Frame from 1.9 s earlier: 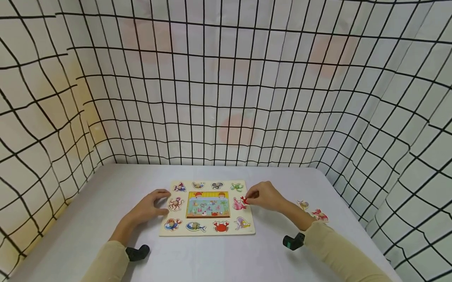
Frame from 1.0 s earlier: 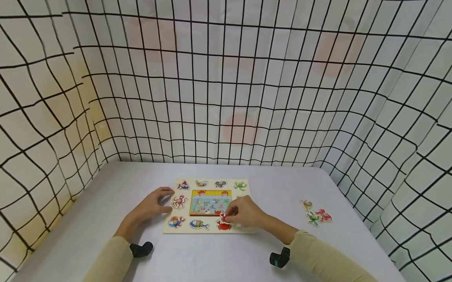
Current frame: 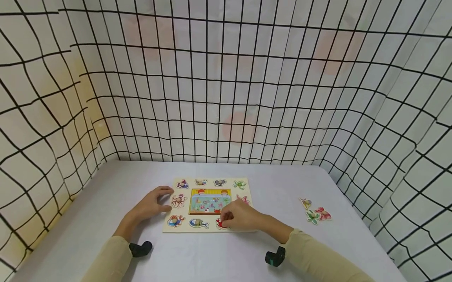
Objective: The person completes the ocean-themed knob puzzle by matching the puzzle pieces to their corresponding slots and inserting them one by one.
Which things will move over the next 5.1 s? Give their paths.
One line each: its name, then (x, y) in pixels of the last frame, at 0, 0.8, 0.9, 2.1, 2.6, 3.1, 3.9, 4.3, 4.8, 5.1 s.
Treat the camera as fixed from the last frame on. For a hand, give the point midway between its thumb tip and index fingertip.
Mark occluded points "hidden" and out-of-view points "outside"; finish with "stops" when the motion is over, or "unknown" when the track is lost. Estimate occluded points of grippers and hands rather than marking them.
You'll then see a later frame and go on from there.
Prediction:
purple and yellow shell puzzle piece: (307, 203) (307, 203) (307, 203) hidden hidden (305, 202) (304, 201) (298, 196) (287, 191) (277, 188)
right hand: (225, 224) (228, 223) (231, 222) (273, 195) (289, 193) (302, 197) (305, 199) (300, 195) (290, 190) (281, 188)

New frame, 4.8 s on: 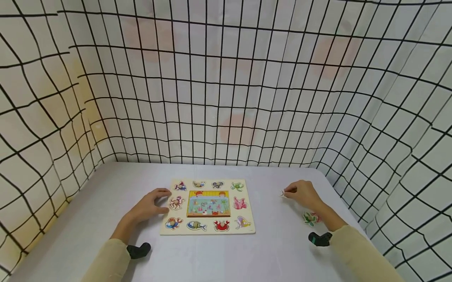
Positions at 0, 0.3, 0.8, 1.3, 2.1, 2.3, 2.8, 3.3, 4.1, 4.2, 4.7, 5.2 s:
purple and yellow shell puzzle piece: (284, 193) (275, 191) (259, 200) (247, 208) (242, 222) stops
right hand: (287, 193) (278, 191) (262, 198) (250, 208) (243, 223) (242, 223) (243, 225) (252, 214) (291, 208) (296, 208) (306, 216) (309, 218)

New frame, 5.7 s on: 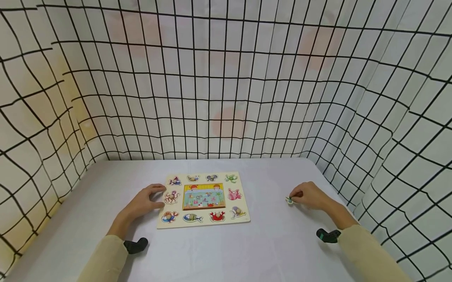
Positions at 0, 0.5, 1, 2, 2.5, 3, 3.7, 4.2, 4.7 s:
green turtle puzzle piece: (290, 201) (282, 192) (279, 190) (269, 186) (263, 184) (256, 182) (245, 180) (237, 179) (231, 177)
right hand: (293, 198) (285, 192) (282, 189) (272, 186) (266, 184) (260, 182) (248, 180) (240, 179) (234, 177)

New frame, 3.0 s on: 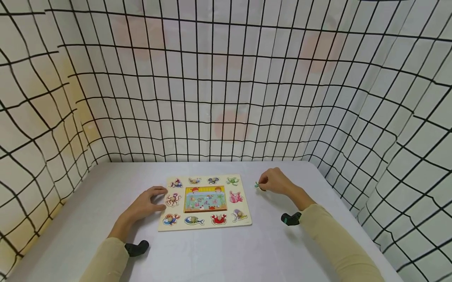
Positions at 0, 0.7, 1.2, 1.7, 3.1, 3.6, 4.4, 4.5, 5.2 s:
green turtle puzzle piece: (258, 186) (246, 183) (239, 182) (233, 180) stops
right hand: (262, 186) (250, 183) (241, 182) (235, 180) (234, 179) (240, 178) (254, 180) (257, 180) (269, 184)

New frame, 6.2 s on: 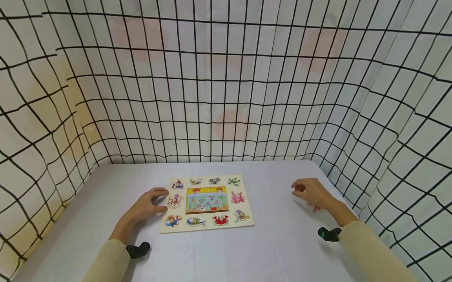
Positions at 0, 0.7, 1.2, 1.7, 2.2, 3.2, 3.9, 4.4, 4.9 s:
pink sea creature puzzle piece: (316, 208) (316, 205) (315, 204) (309, 201) (298, 195) (276, 194) (261, 194) (252, 195) (239, 196)
right hand: (295, 190) (315, 202) (317, 205) (310, 200) (299, 194) (278, 192) (262, 194) (253, 194) (243, 196)

